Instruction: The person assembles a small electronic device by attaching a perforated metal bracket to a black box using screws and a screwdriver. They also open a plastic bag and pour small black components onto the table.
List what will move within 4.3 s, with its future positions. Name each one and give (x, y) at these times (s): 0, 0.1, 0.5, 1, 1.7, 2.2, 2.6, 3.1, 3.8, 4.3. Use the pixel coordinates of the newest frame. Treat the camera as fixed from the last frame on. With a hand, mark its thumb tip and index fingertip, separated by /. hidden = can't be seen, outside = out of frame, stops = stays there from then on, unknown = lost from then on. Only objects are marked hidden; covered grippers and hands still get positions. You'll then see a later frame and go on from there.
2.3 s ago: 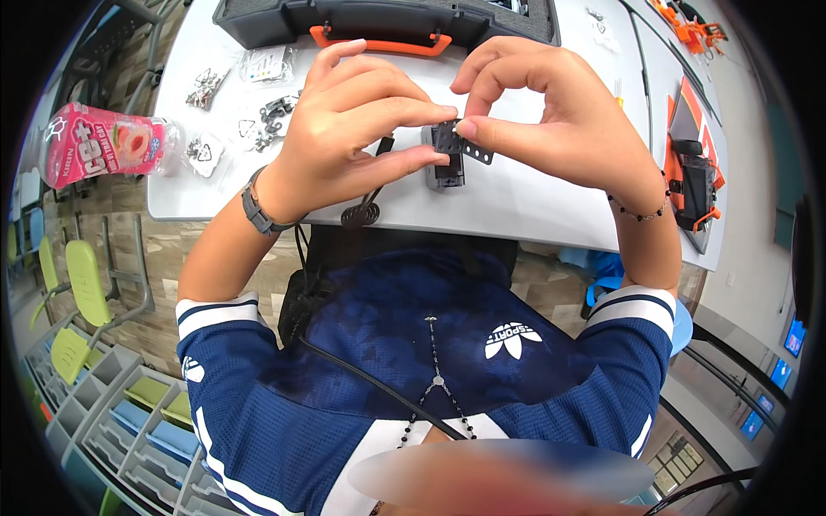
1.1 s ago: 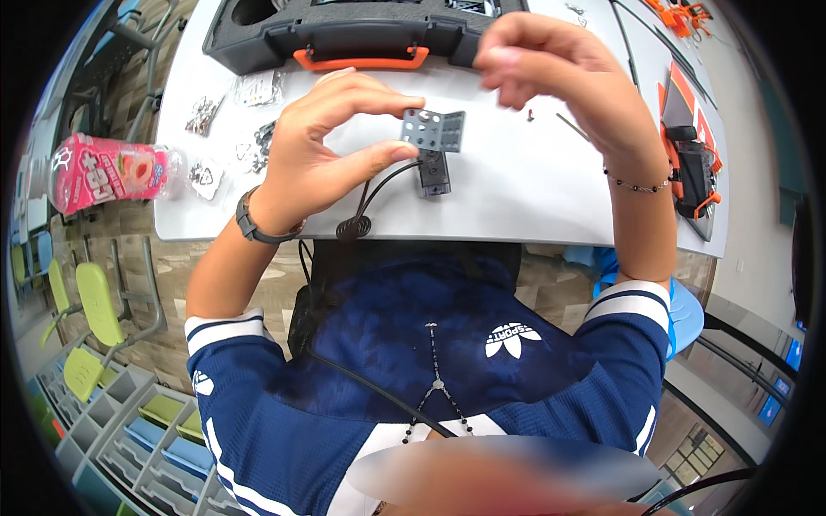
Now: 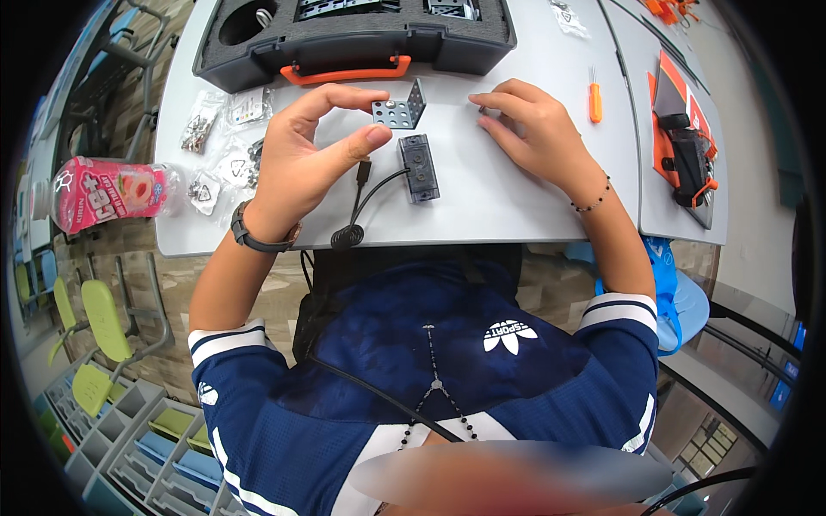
perforated metal angle bracket: (401, 111) (403, 112) (400, 125) (380, 134) (350, 163) (352, 169) (353, 171) (355, 170) (354, 173) (396, 105)
small silver screw: (391, 106) (391, 107) (390, 120) (374, 127) (345, 153) (349, 158) (350, 160) (353, 159) (353, 162) (384, 97)
left hand: (386, 137)/(382, 99) (387, 135)/(382, 97) (381, 154)/(376, 116) (369, 157)/(366, 120) (347, 183)/(338, 150) (348, 187)/(339, 154) (350, 191)/(342, 155) (353, 189)/(343, 156) (351, 194)/(343, 157) (378, 138)/(368, 96)
right hand: (488, 121)/(477, 101) (488, 115)/(480, 98) (484, 107)/(489, 104) outside outside outside outside outside outside outside

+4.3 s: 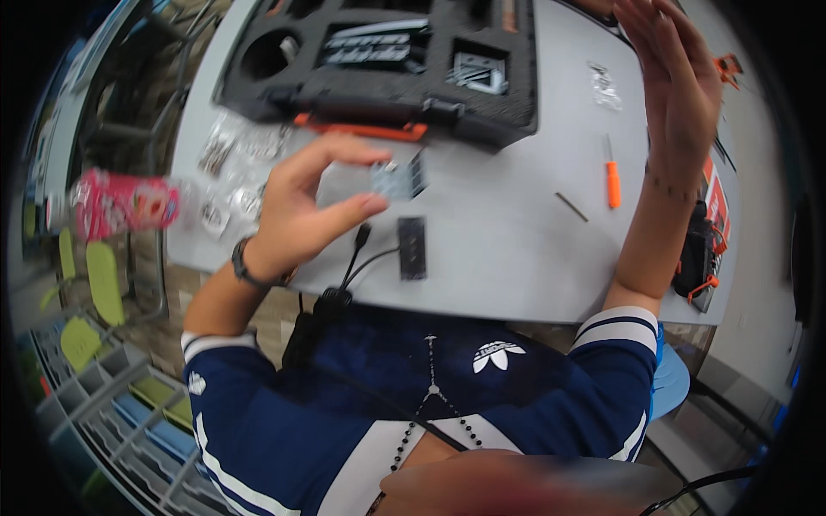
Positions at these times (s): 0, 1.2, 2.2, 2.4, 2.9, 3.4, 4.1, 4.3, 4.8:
perforated metal angle bracket: (400, 177) (450, 188) (435, 250) (429, 254) (443, 238) (460, 231) (444, 241) (440, 243) (431, 256)
small black box with coiled cable: (412, 248) (412, 248) (416, 248) (417, 248) (416, 246) (427, 236) (414, 241) (409, 245) (416, 252)
small silver screw: (390, 166) (433, 182) (427, 238) (421, 241) (430, 228) (450, 220) (437, 230) (434, 232) (424, 245)
small silver screw: hidden (443, 210) (426, 258) (422, 262) (435, 250) (455, 242) (440, 252) (436, 253) (427, 266)
left hand: (377, 210)/(375, 162) (427, 227)/(413, 179) (401, 276)/(408, 219) (401, 273)/(407, 223) (399, 265)/(410, 212) (419, 241)/(413, 206) (410, 243)/(402, 212) (409, 249)/(401, 223) (391, 268)/(393, 241)
right hand: (666, 30)/outside (460, 215)/(454, 208) (449, 262)/(439, 229) (445, 265)/(434, 234) (462, 256)/(447, 205) (470, 248)/(465, 194) (458, 257)/(452, 213) (456, 260)/(444, 216) (453, 271)/(430, 240)

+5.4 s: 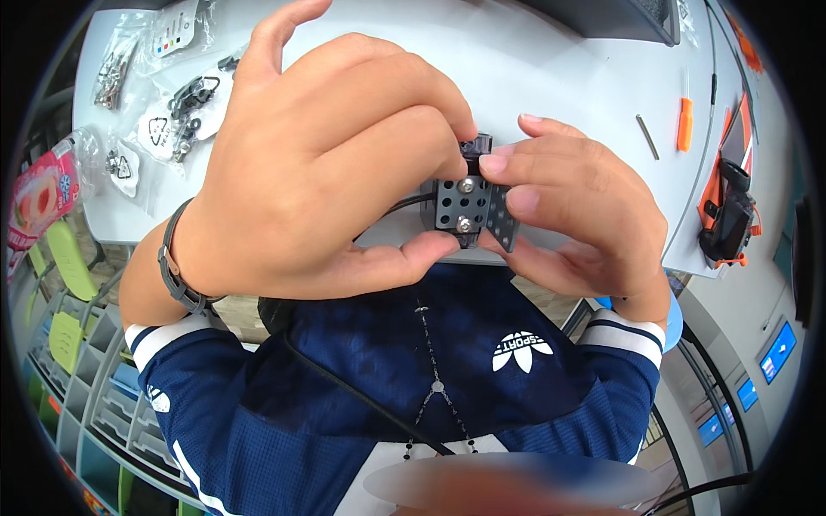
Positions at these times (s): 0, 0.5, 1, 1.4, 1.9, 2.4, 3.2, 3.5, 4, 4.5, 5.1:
perforated metal angle bracket: (480, 210) (481, 194) (466, 185) (442, 175) (512, 151) (559, 137) (570, 153) (572, 152) (572, 150) (565, 149) (551, 131)
small black box with coiled cable: (457, 191) (452, 185) (448, 178) (433, 170) (497, 146) (532, 137) (540, 147) (540, 146) (541, 143) (536, 137) (525, 124)
orange-handled screwdriver: (685, 117) (685, 117) (685, 117) (679, 102) (675, 73) (700, 198) (653, 186) (653, 185) (633, 178) (608, 163) (593, 146)
small silver screw: (466, 186) (467, 173) (455, 165) (435, 158) (505, 134) (547, 121) (554, 133) (557, 135) (558, 133) hidden hidden
small silver screw: (463, 224) (463, 209) (451, 199) (431, 189) (498, 163) (542, 147) (553, 165) hidden hidden hidden hidden
left hand: (412, 221)/(432, 170) (409, 211)/(439, 152) (398, 209)/(427, 145) (398, 209)/(451, 125) (474, 194)/(519, 97) (533, 132)/(564, 82) (540, 147)/(572, 100) (539, 167)/(576, 102) (548, 180)/(564, 107) (540, 177)/(535, 123) (534, 160)/(520, 105)
right hand: (496, 231)/(505, 200) (505, 215)/(502, 175) (606, 165)/(642, 113) (669, 134)/(680, 130) (680, 81)/(680, 64) (701, 214)/(706, 186) (653, 209)/(659, 187) (644, 204)/(657, 188) (650, 204)/(662, 191) (633, 191)/(649, 176) (625, 166)/(628, 140)

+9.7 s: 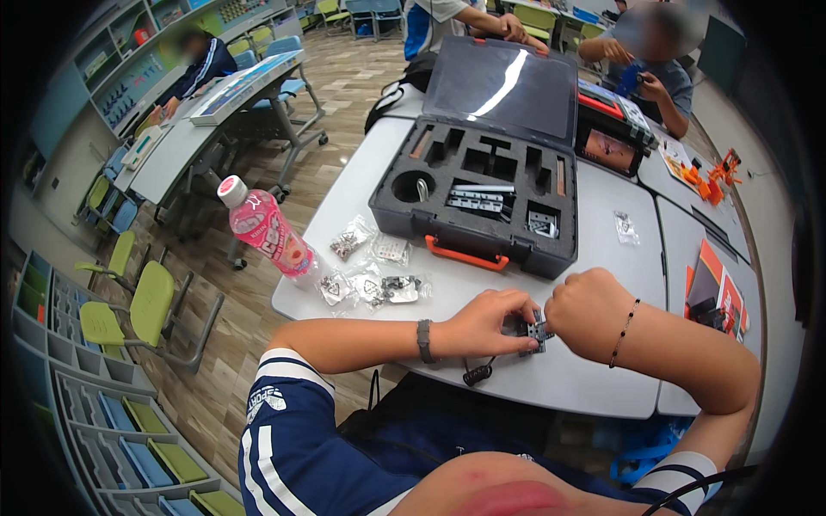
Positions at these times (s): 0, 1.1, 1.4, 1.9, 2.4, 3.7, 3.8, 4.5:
orange-handled screwdriver: hidden hidden (554, 320) (555, 316) (557, 322) (552, 322) (552, 321) (570, 316)
right hand: (571, 324)/(556, 308) (566, 322)/(557, 308) (580, 316)/(578, 312) (561, 315)/(570, 307) (574, 322)/(570, 310) (563, 320)/(583, 316) stops

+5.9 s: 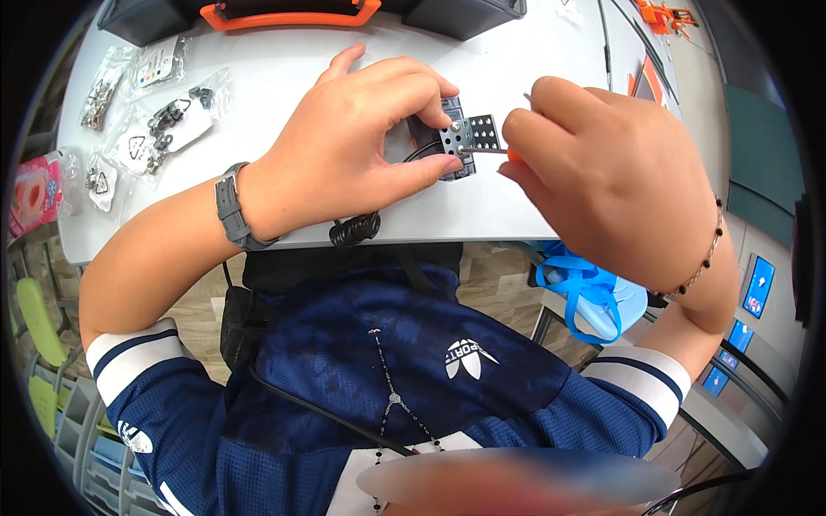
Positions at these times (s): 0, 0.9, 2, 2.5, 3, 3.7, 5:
orange-handled screwdriver: (512, 155) (499, 154) (496, 150) hidden hidden hidden (527, 141)
left hand: (425, 157)/(422, 130) (442, 158)/(448, 111) (431, 155)/(427, 122) (441, 158)/(450, 104) (439, 159)/(448, 105) (441, 158)/(447, 106) (429, 172)/(449, 108)
right hand: (533, 164)/(542, 148) (524, 158)/(543, 150) (516, 160)/(543, 149) (519, 154)/(535, 145) (521, 155)/(538, 153) (524, 155)/(531, 148) (521, 149)/(542, 132)

